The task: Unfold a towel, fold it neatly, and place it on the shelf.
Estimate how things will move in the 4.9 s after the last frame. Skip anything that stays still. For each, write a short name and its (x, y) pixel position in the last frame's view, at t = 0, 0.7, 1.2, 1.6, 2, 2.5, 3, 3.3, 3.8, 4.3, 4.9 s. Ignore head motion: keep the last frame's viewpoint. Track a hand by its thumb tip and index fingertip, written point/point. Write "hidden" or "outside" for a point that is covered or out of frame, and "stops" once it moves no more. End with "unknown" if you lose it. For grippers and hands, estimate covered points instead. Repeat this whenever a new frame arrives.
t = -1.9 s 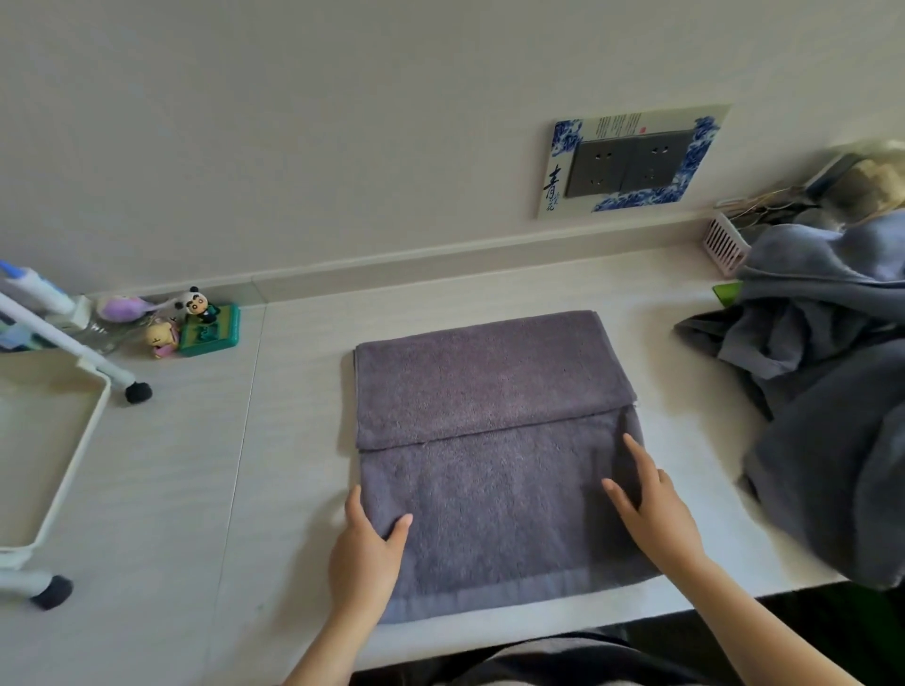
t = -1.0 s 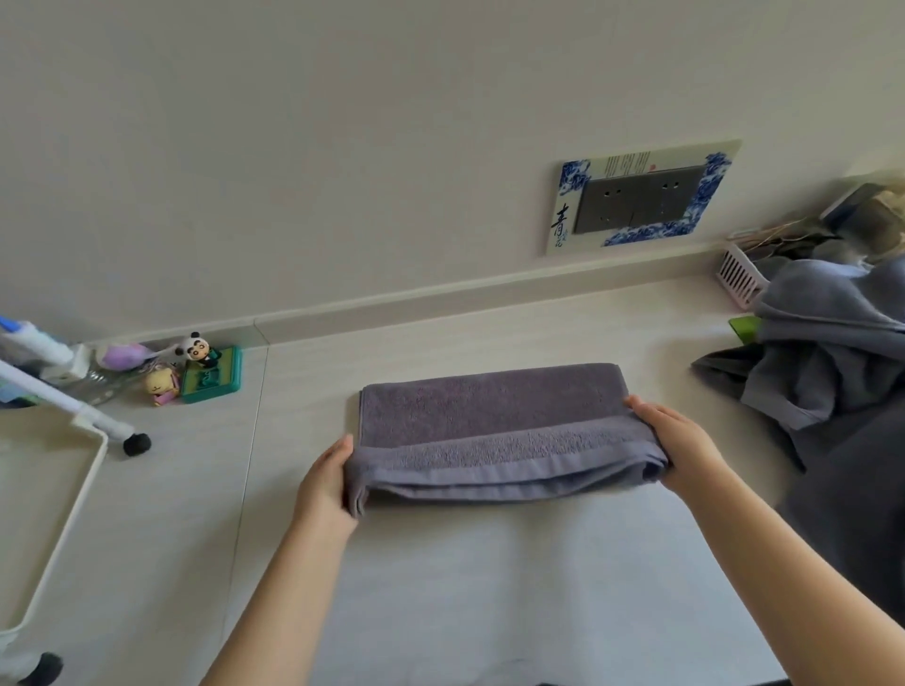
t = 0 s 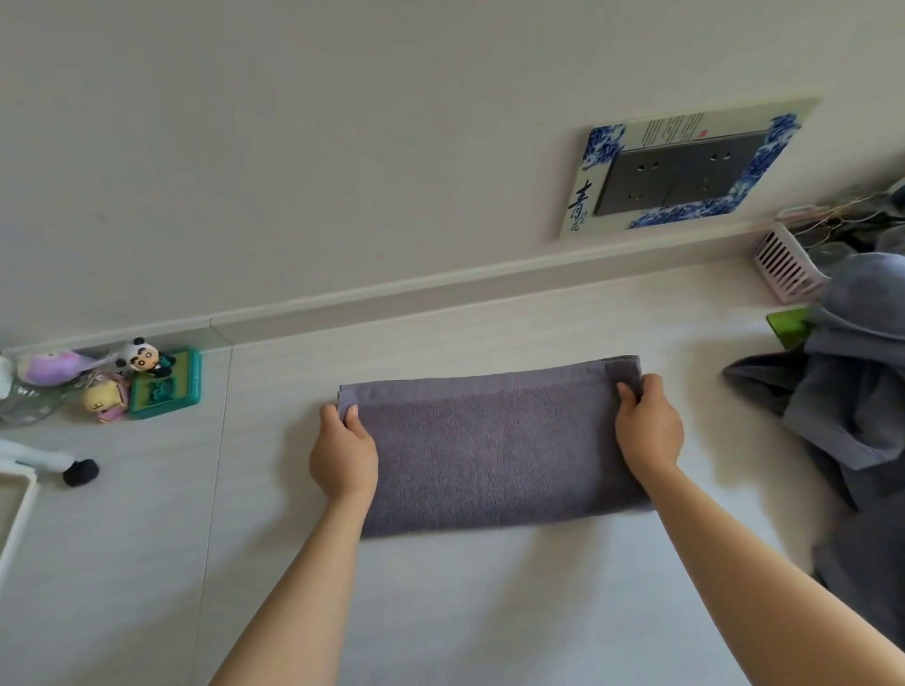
gray-purple towel: (495, 450) (500, 451) (495, 452) (484, 498) (488, 516) (469, 549) (532, 529) (539, 511) (537, 488) stops
left hand: (344, 409)/(340, 425) (451, 428)/(440, 393) (411, 408)/(390, 379) (389, 519)/(355, 515) (400, 583)/(389, 566) (368, 543)/(372, 535) (502, 452)/(463, 451) (587, 432)/(548, 433) (566, 427)/(558, 420) (554, 484)/(520, 436) (543, 484)/(504, 435)
right hand: (631, 385)/(637, 397) (529, 414)/(531, 383) (534, 414)/(539, 386) (474, 487)/(463, 457) (470, 484)/(455, 469) (498, 514)/(466, 505) (605, 500)/(571, 496) (662, 482)/(598, 483) (619, 490)/(627, 463) (618, 475)/(601, 441) (553, 409)/(565, 434)

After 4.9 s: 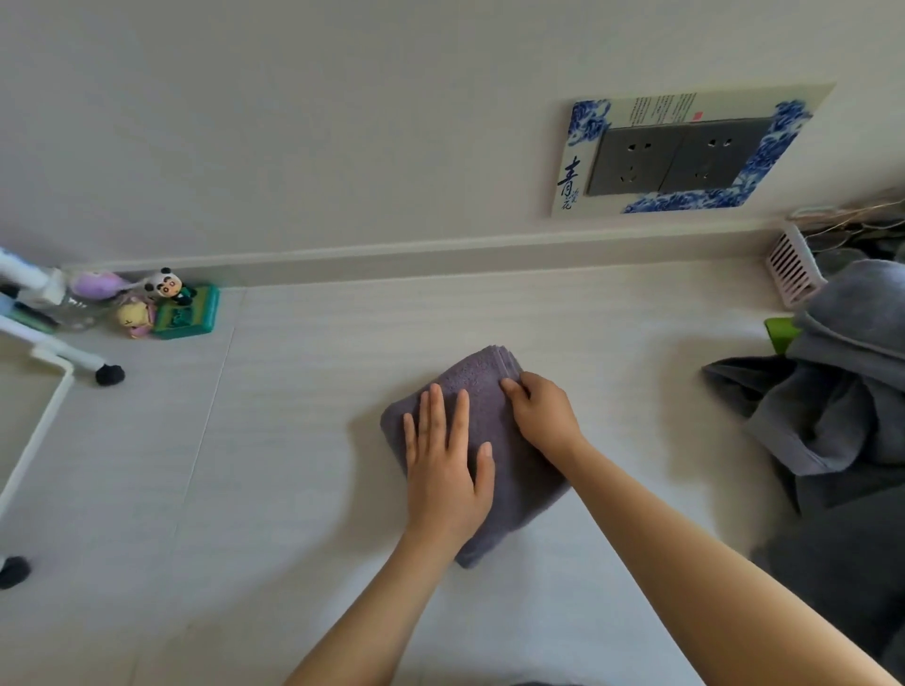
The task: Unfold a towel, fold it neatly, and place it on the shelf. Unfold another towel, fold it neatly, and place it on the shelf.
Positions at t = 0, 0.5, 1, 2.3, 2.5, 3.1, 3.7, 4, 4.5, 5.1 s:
gray-purple towel: (478, 446) (481, 444) (486, 448) outside outside outside outside outside stops
left hand: (482, 441)/(457, 392) (483, 441)/(451, 400) (468, 443)/(438, 401) unknown
right hand: (509, 376)/(513, 399) (518, 372)/(516, 358) (511, 398)/(512, 361) outside unknown

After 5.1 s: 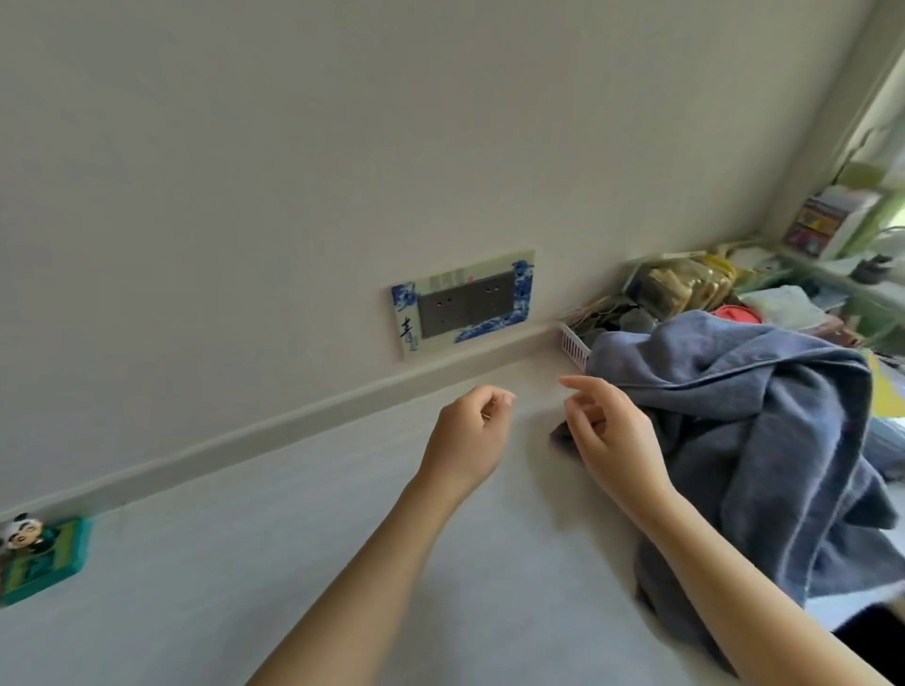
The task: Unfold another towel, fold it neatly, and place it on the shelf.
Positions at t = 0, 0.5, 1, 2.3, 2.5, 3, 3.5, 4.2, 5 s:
gray-purple towel: (749, 446) (749, 446) (745, 439) (295, 565) (178, 506) (260, 479) (306, 582) (325, 593) (257, 640)
left hand: (505, 395)/(518, 403) (670, 373)/(668, 364) (679, 388)/(671, 378) (66, 449)/(105, 474) outside (2, 466)/(26, 502) (203, 670)/outside (172, 675)/(121, 664) outside
right hand: (568, 402)/(559, 382) (738, 381)/(736, 365) (723, 359)/(717, 357) (327, 303)/(338, 319) (276, 227)/(289, 249) (319, 368)/(330, 400) (370, 589)/(408, 599) outside/(260, 623) outside/(209, 651)

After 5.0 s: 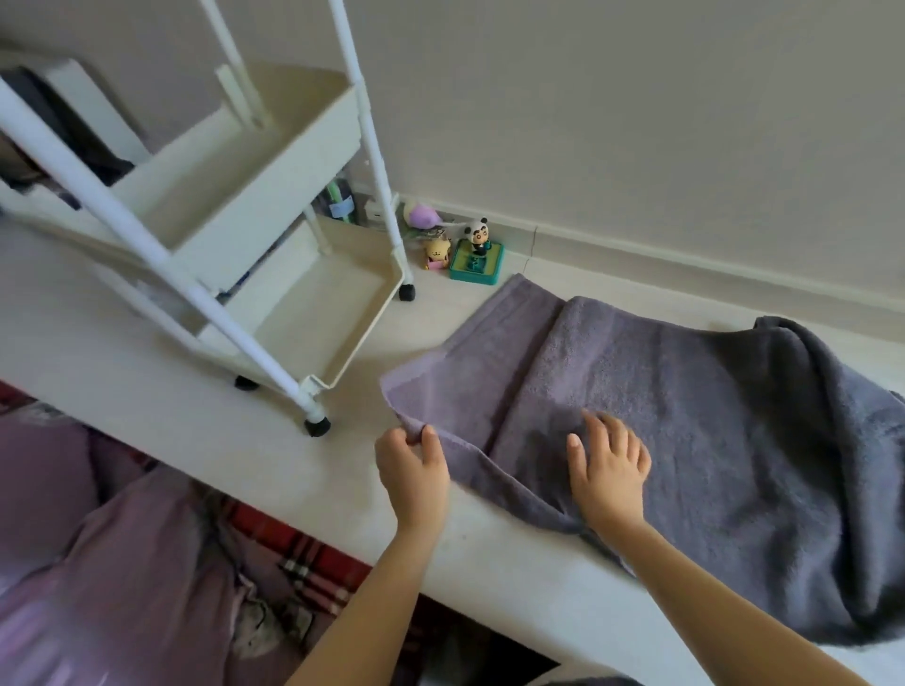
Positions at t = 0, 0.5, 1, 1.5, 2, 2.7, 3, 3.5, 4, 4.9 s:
gray-purple towel: (651, 438) (638, 445) (630, 449) (630, 452) (630, 460) (634, 466) (646, 472) (772, 503) (719, 474) outside
left hand: (423, 427)/(425, 442) (466, 425)/(466, 390) (477, 412)/(450, 376) (466, 408)/(450, 366) (536, 450)/(515, 399) (693, 486)/(674, 444) (811, 496)/(787, 449) outside outside outside
right hand: (573, 430)/(582, 411) (502, 434)/(501, 424) (579, 453)/(604, 437) (533, 446)/(558, 412) (663, 501)/(707, 480) (868, 529)/(876, 513) outside outside outside outside

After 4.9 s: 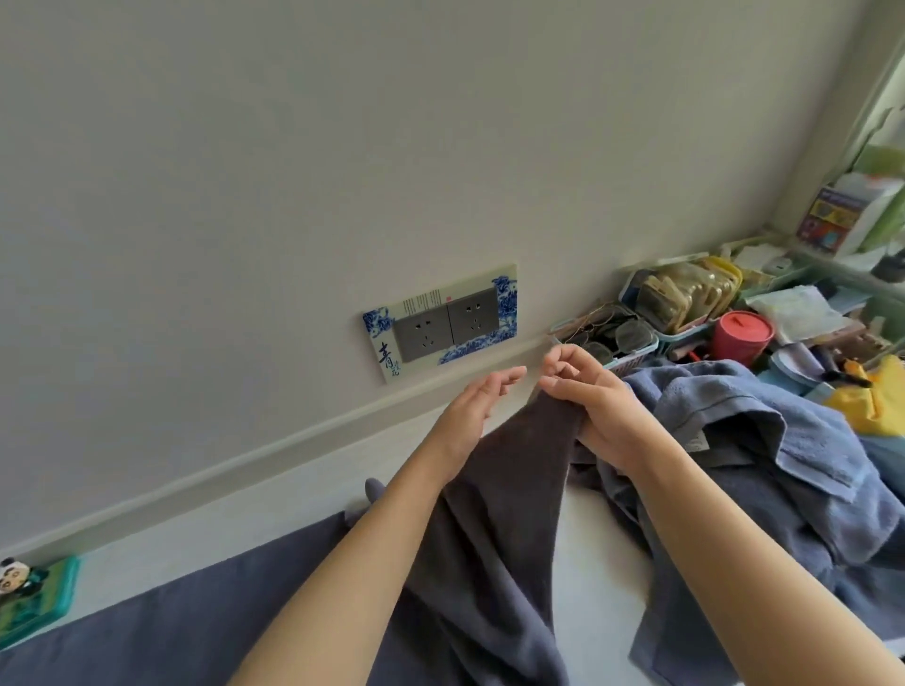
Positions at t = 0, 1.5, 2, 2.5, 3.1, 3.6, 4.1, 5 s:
gray-purple towel: (424, 566) (626, 470) (227, 640) outside outside outside outside outside
left hand: (495, 371)/(528, 372) (579, 263)/(586, 298) (174, 356)/(246, 378) outside outside outside outside outside
right hand: (534, 388)/(547, 368) (745, 342)/(722, 354) (266, 473)/(245, 497) outside outside outside outside outside

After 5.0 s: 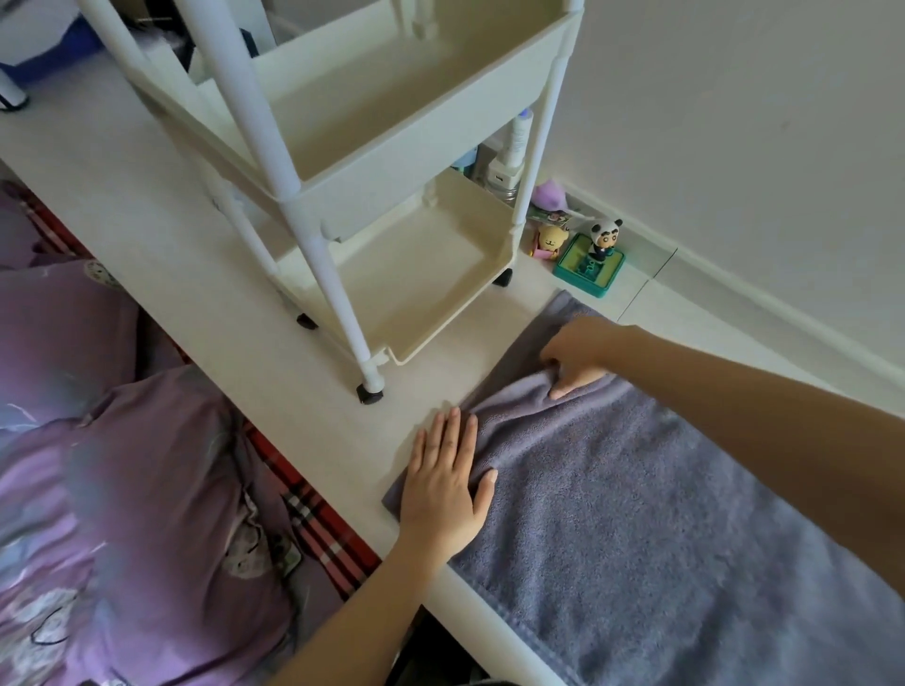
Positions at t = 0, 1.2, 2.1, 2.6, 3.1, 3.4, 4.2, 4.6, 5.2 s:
gray-purple towel: (658, 509) (623, 484) (680, 515) (701, 538) (693, 558) (695, 567) (683, 560) (684, 569) (696, 576)
left hand: (490, 470)/(468, 419) (550, 369)/(539, 349) (591, 356)/(570, 316) (573, 404)/(575, 365) (529, 418)/(537, 395) (536, 440)/(538, 397) (615, 545)/(627, 493) (706, 612)/(710, 551) (723, 504)/(726, 464)
right hand: (543, 395)/(564, 377) (566, 303)/(587, 319) (683, 353)/(698, 374) (613, 447)/(628, 416) (554, 447)/(565, 419) (612, 490)/(633, 469) (705, 609)/(730, 577) (752, 653)/(770, 616) (776, 576)/(774, 537)

